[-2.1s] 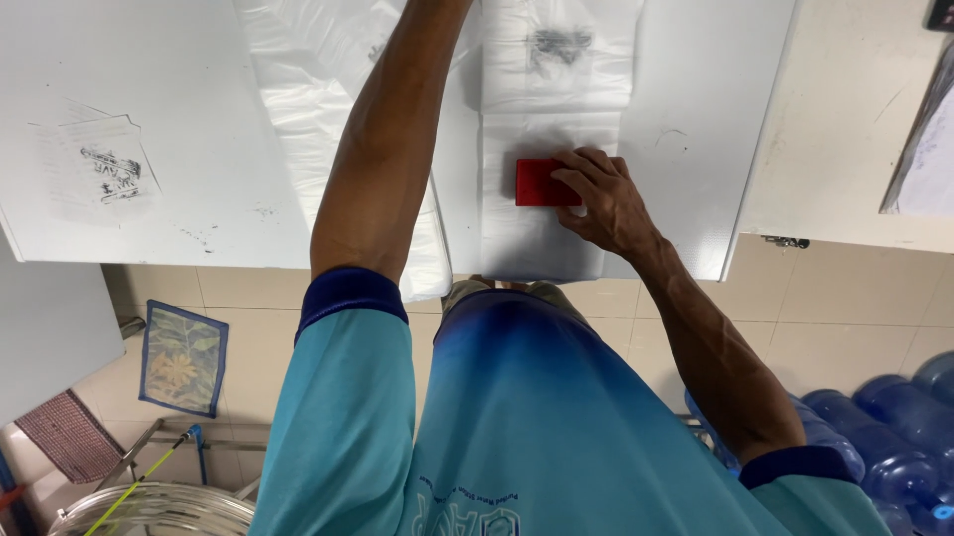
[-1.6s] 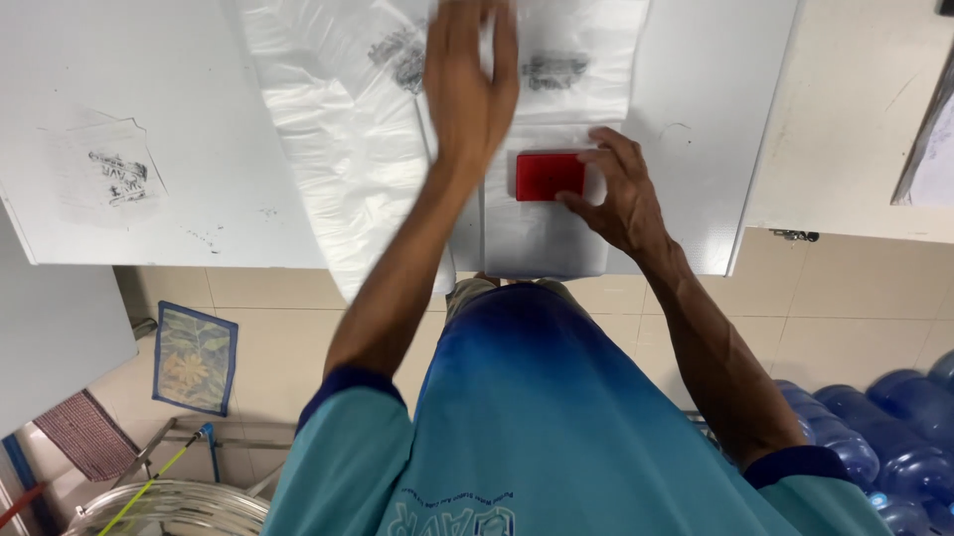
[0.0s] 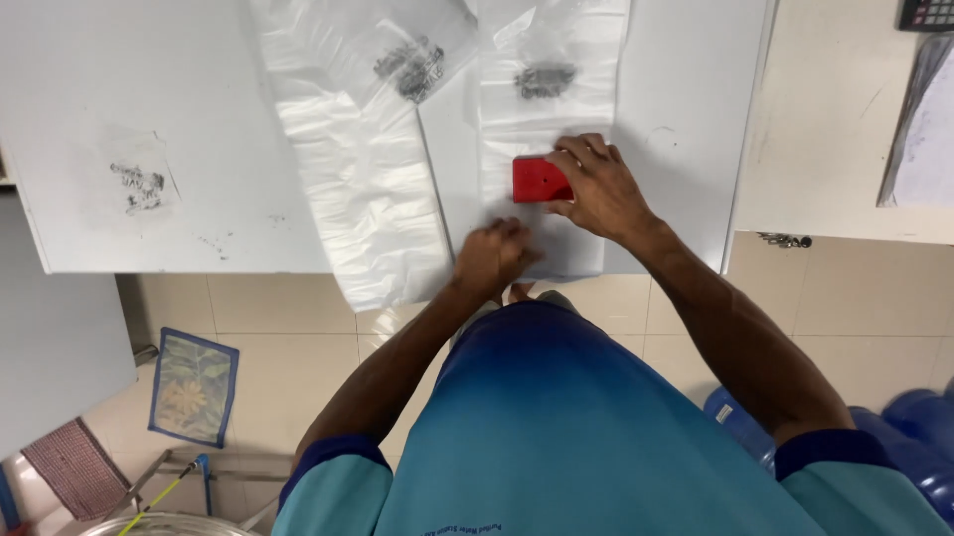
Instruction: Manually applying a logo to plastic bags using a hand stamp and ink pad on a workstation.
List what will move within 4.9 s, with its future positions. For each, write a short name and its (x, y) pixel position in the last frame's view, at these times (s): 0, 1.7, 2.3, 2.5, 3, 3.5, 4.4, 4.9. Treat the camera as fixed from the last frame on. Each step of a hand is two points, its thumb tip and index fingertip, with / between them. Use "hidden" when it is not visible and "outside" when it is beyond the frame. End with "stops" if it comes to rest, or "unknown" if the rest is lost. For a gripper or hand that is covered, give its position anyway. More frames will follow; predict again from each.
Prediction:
red rectangular hand stamp: (544, 179) (546, 173) (546, 176) (547, 178) (549, 179) (542, 174) (677, 235) (550, 182)
translucent plastic bag: (549, 216) (551, 84) (551, 84) (551, 84) (551, 84) (551, 84) hidden hidden
translucent plastic bag: hidden (543, 217) (543, 217) (543, 217) (543, 217) (543, 217) (569, 114) (559, 97)
left hand: (540, 253)/(528, 237) outside/(520, 2) (528, 176)/(509, 186) (520, 172)/(509, 183) (521, 179)/(508, 189) (527, 260)/(528, 239) (531, 95)/(536, 96) unknown
right hand: (547, 204)/(547, 158) (556, 191)/(549, 167) (561, 185)/(581, 190) (567, 190)/(583, 195) (563, 190)/(580, 184) (553, 207)/(539, 154) (665, 264)/(691, 228) (560, 205)/(550, 170)

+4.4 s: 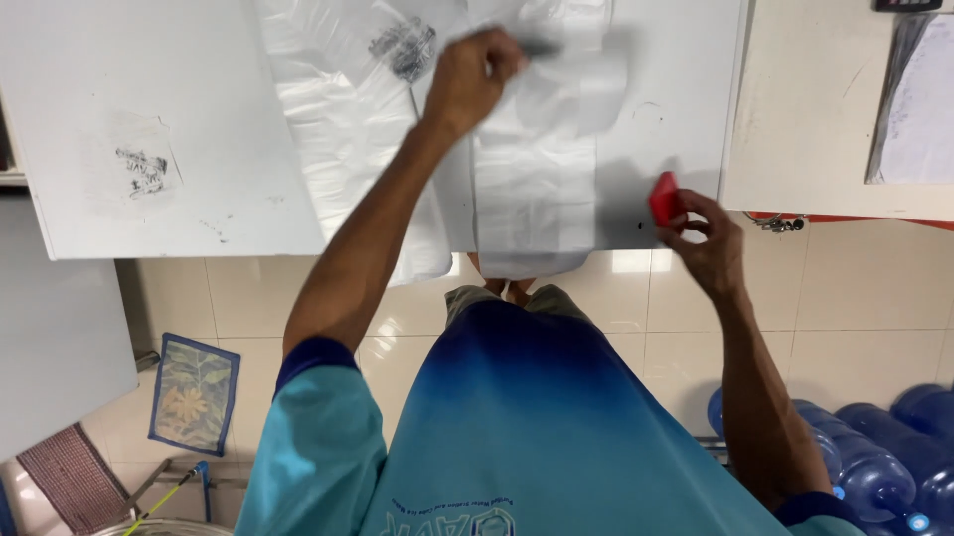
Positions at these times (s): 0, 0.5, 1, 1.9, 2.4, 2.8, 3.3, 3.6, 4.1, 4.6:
red rectangular hand stamp: (665, 199) (540, 155) (536, 145) (537, 154) (535, 145) (532, 149) (676, 92) (662, 178) (537, 148) (534, 146)
translucent plastic bag: (555, 82) (546, 71) (539, 62) (539, 62) (539, 62) (539, 62) (539, 62) hidden hidden hidden
translucent plastic bag: (534, 194) (534, 194) (534, 194) (534, 194) (534, 194) (534, 194) (534, 194) (552, 97) (536, 42) (544, 49)
right hand: (655, 230)/(678, 193) (551, 178)/(539, 142) (541, 176)/(538, 120) (548, 159)/(571, 161) (542, 155)/(565, 127) (546, 172)/(531, 132) (663, 126)/(685, 91) (662, 210)/(679, 166) (548, 168)/(539, 135) (543, 166)/(541, 127)

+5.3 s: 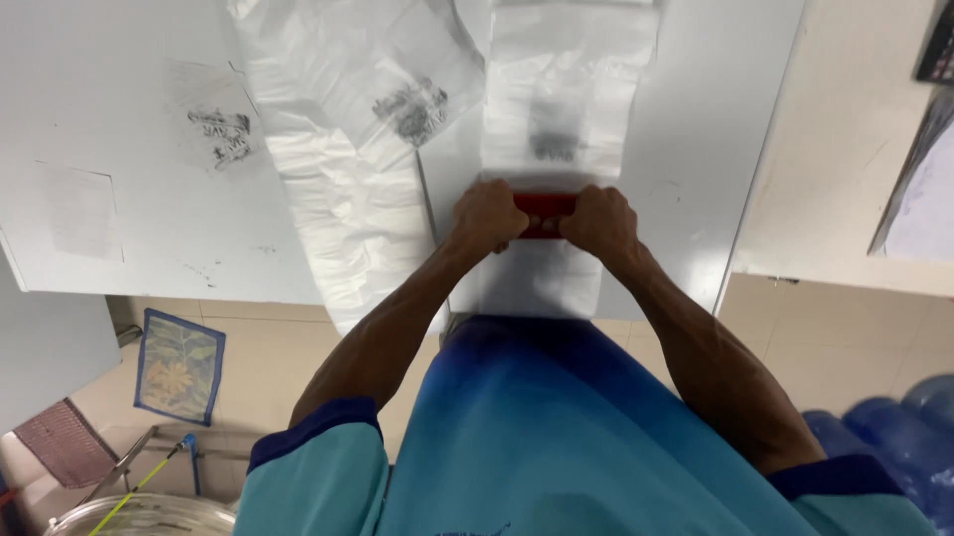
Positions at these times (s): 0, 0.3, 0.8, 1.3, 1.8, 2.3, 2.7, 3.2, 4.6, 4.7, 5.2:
white paper with stamp marks: (218, 128) (218, 128) (218, 128) (170, 146) outside outside outside outside outside outside outside
plain white paper slip: (79, 210) (83, 207) (90, 202) (98, 196) outside outside outside outside outside outside outside
left hand: (520, 215)/(512, 231) (519, 216)/(508, 222) (134, 242)/(92, 242) (98, 217)/(100, 209) outside outside outside outside outside outside outside
right hand: (564, 223)/(583, 216) (552, 223)/(591, 230) (249, 168)/(243, 120) (158, 163)/(185, 112) outside outside outside outside outside outside outside

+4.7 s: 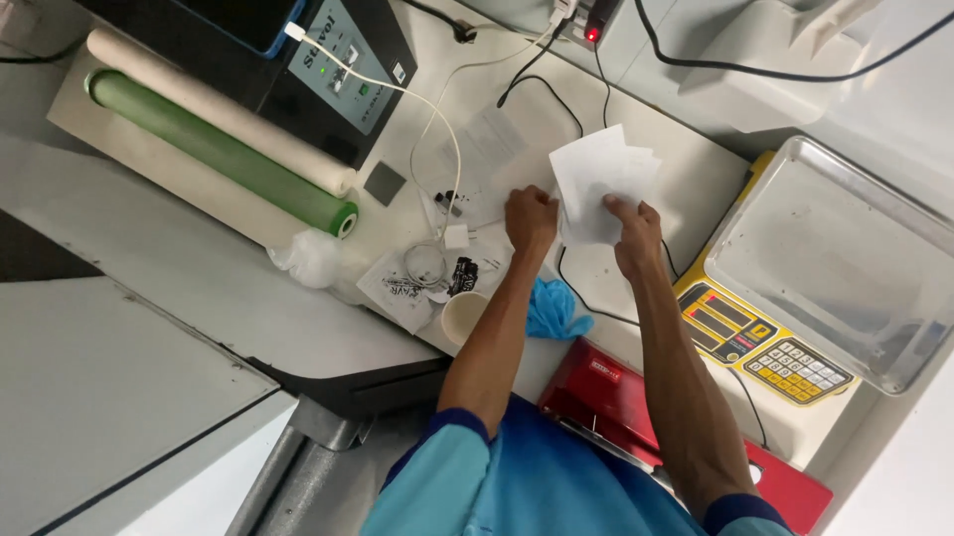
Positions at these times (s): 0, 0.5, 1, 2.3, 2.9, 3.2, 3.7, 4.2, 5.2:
white paper with stamp marks: (602, 182) (602, 170) (609, 226) (610, 240) (626, 210) (628, 178) (594, 202) (550, 198) (380, 219)
plain white paper slip: (593, 182) (591, 171) (605, 226) (603, 241) (619, 210) (623, 178) (595, 202) (552, 196) (382, 216)
printed paper with small ink spots: (474, 164) (474, 164) (474, 164) (496, 142) (525, 164) (542, 170) (565, 240) (526, 243) hidden
left hand: (554, 200)/(544, 202) (536, 167)/(514, 150) (464, 176)/(462, 172) (496, 151)/(479, 138) (528, 160)/(510, 156) (553, 172)/(539, 173) (571, 195)/(564, 196) (497, 167)/(508, 171) (379, 237)/(377, 240)
right hand: (603, 192)/(610, 192) (600, 182)/(611, 177) (620, 239)/(640, 212) (618, 253)/(661, 215) (638, 227)/(658, 207) (638, 194)/(650, 179) (595, 202)/(609, 186) (562, 206)/(566, 178) (495, 247)/(499, 245)

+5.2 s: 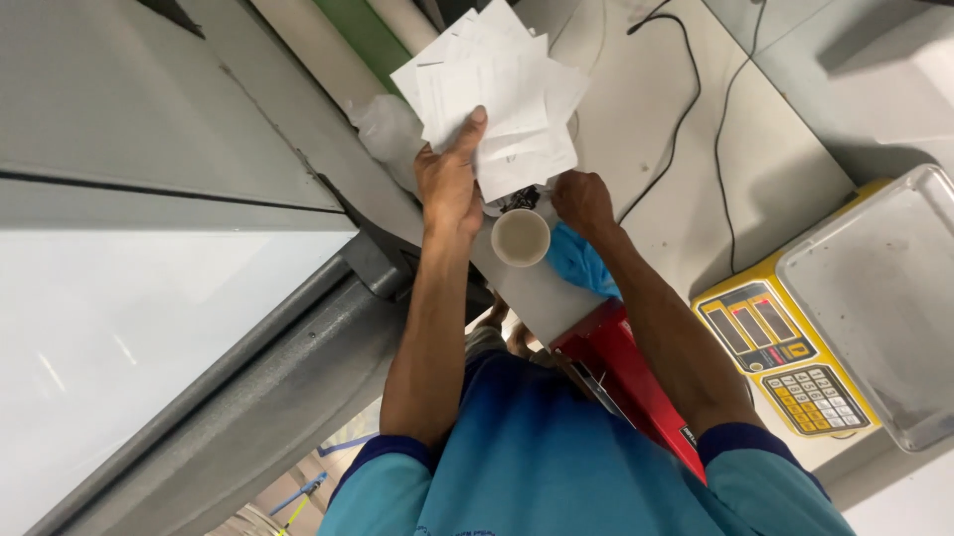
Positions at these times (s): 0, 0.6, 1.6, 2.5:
white paper with stamp marks: (492, 97) (516, 111) (457, 111) (435, 104)
plain white paper slip: (492, 97) (516, 111) hidden hidden
paper with large black ink blot: (522, 198) (653, 213) (451, 95) (428, 93)
left hand: (484, 115)/(474, 123) (507, 117)/(497, 125) (398, 66)/(410, 54) (383, 73)/(384, 58)
right hand: (559, 193)/(564, 193) (692, 192)/(680, 187) (488, 186)/(491, 155) (448, 163)/(450, 158)

